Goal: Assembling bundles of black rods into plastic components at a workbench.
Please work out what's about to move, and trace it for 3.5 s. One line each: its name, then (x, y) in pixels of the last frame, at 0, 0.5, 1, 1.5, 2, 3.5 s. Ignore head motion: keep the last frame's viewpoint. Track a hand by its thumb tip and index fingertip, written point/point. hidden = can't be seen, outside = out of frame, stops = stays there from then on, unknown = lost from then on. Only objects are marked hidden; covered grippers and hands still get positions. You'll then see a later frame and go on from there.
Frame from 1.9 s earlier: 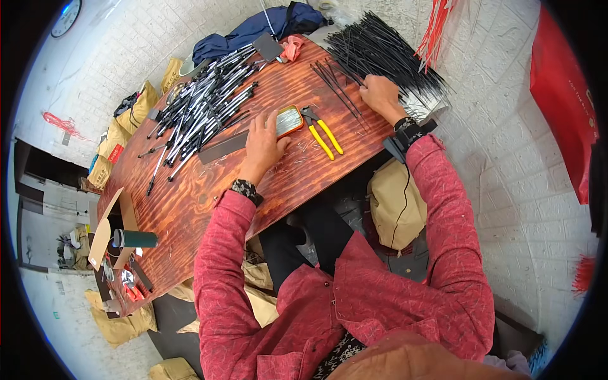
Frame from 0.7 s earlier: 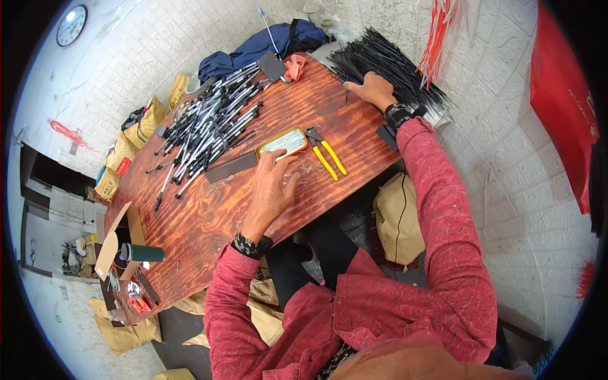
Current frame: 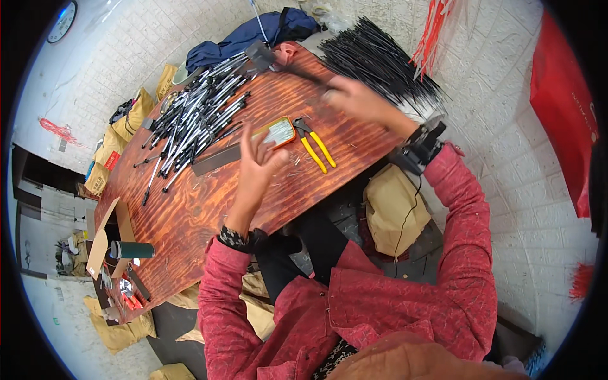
bundle of thin black rods: (321, 83) (252, 193) (256, 207) (253, 203) (227, 185) (181, 189)
left hand: (281, 147)/(266, 127) (202, 152)/(207, 155) (226, 165)/(232, 168) (225, 166)/(233, 165) (197, 153)/(218, 144) (181, 185)/(195, 173)
right hand: (327, 97)/(327, 95) (354, 86)/(366, 85) (364, 87)/(368, 84) (350, 73)/(353, 72) (251, 177)/(252, 179) (229, 163)/(222, 157)

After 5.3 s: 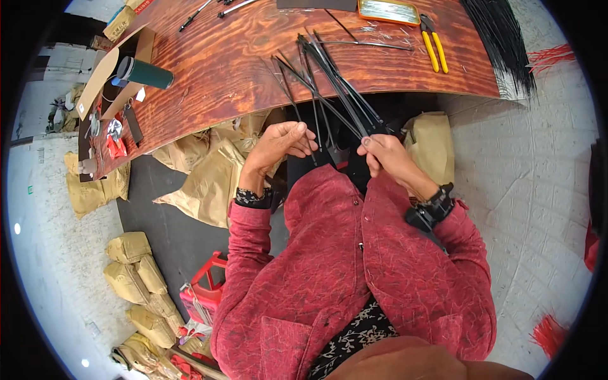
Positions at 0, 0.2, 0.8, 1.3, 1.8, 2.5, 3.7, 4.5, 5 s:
bundle of thin black rods: (337, 95) (332, 94) (310, 86) (277, 66) (293, 33) (286, 31) (287, 24) (276, 47) (289, 49)
left hand: (302, 128)/(311, 141) (302, 124)/(308, 132) (311, 114)/(321, 110) (267, 46)/(276, 34) (274, 5)/outside (279, 17)/(283, 4) (297, 21)/(302, 8) (282, 48)/(286, 32) (293, 48)/(295, 31)
right hand: (365, 137)/(362, 153) (365, 147)/(362, 164) (361, 152)/(358, 171) (346, 140)/(342, 151) (318, 51)/(312, 66) (322, 51)/(323, 62) (325, 61)/(323, 75) (313, 85)/(306, 96) (325, 87)/(321, 101)

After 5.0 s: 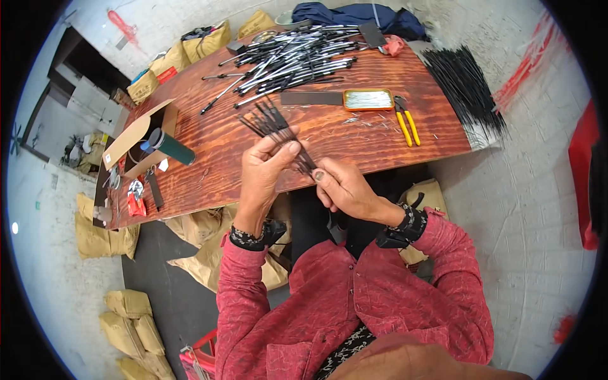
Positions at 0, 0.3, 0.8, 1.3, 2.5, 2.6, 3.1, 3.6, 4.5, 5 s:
bundle of thin black rods: (290, 144) (292, 142) (292, 134) (290, 142) (328, 209) (337, 208) (323, 203) (301, 226) (236, 212) (189, 199)
left hand: (292, 143)/(294, 129) (297, 144)/(299, 128) (301, 144)/(304, 128) (304, 150)/(310, 132) (340, 216)/(342, 200) (344, 215)/(347, 200) (332, 212)/(337, 196) (310, 217)/(331, 201) (272, 214)/(305, 214) (209, 191)/(255, 196)
right hand: (316, 172)/(314, 184) (320, 171)/(321, 182) (320, 168)/(316, 179) (325, 172)/(322, 182) (354, 229)/(347, 234) (356, 227)/(351, 233) (339, 220)/(340, 229) (319, 230)/(327, 238) (280, 241)/(288, 252) (215, 224)/(226, 238)

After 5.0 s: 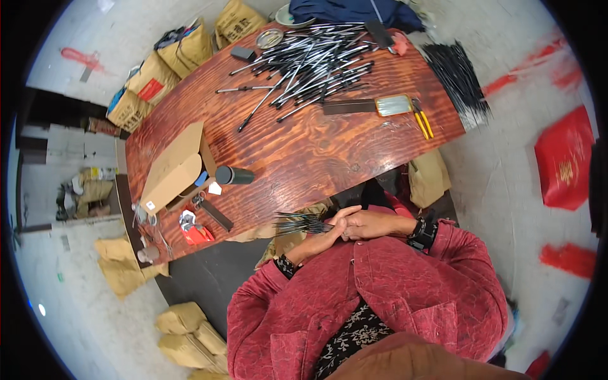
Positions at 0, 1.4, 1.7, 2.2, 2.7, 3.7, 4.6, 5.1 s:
bundle of thin black rods: (312, 224) (320, 204) (318, 208) (313, 206) (340, 156) (361, 136) (366, 127) (374, 135)
left hand: (345, 218)/(359, 206) (352, 210)/(363, 205) (354, 210)/(367, 204) (350, 208)/(366, 198) (342, 173)/(352, 165) (328, 79)/(334, 74) (312, 82)/(313, 79) (306, 77)/(306, 73)
right hand: (344, 234)/(348, 239) (345, 228)/(342, 232) (347, 226)/(345, 231) (344, 221)/(346, 226) (355, 177)/(354, 188) (383, 159)/(379, 172) (387, 138)/(389, 153) (395, 137)/(398, 150)

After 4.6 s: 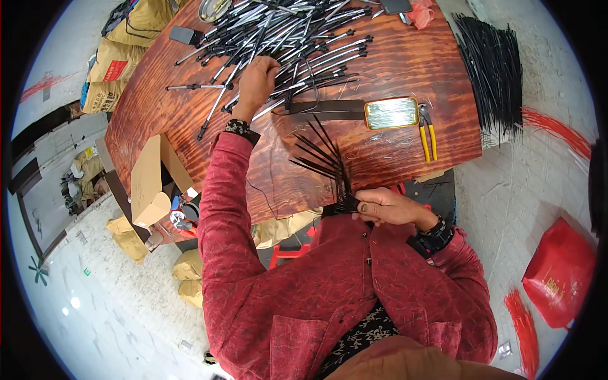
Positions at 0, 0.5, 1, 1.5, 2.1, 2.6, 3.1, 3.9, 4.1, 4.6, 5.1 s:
bundle of thin black rods: (337, 176) (347, 185) (396, 223) (383, 254) (352, 226) (344, 207) (354, 196) (352, 190) (353, 194) stops
dark-framed eyeglasses: (302, 72) (285, 71) (291, 194) (331, 200) stops
left hand: (276, 68)/(277, 63) (265, 66)/(265, 61) (246, 176)/(241, 165) (273, 146)/(262, 139) (364, 218)/(362, 201) (338, 191)/(345, 185) (355, 177)/(369, 170) (358, 178)/(365, 162) (354, 174)/(365, 161) (348, 173)/(361, 157) (346, 173)/(360, 158)
right hand: (358, 206)/(359, 218) (370, 205)/(373, 211) (411, 232)/(399, 223) (396, 252)/(389, 254) (369, 254)/(363, 257) (357, 230)/(355, 226) (360, 212)/(364, 211) (367, 191)/(365, 180) (350, 204)/(344, 199) (345, 202)/(341, 200) (343, 205)/(340, 201)

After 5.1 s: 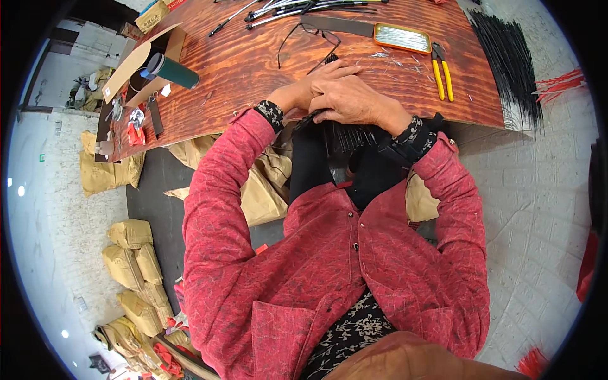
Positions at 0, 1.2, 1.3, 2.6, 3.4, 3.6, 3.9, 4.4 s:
bundle of thin black rods: (342, 123) (342, 99) (341, 101) (338, 101) (338, 100) (337, 99) stops
left hand: (334, 110)/(358, 83) (322, 82)/(331, 71) (323, 82)/(331, 71) (331, 82)/(333, 75) (326, 76)/(328, 69) (323, 81)/(326, 75) (325, 78)/(329, 73) (327, 73)/(333, 63)
right hand: (319, 121)/(316, 111) (327, 88)/(331, 75) (327, 89)/(331, 76) (331, 91)/(337, 83) (335, 92)/(338, 86) (331, 90)/(333, 85) (330, 88)/(334, 85) (329, 92)/(341, 87)

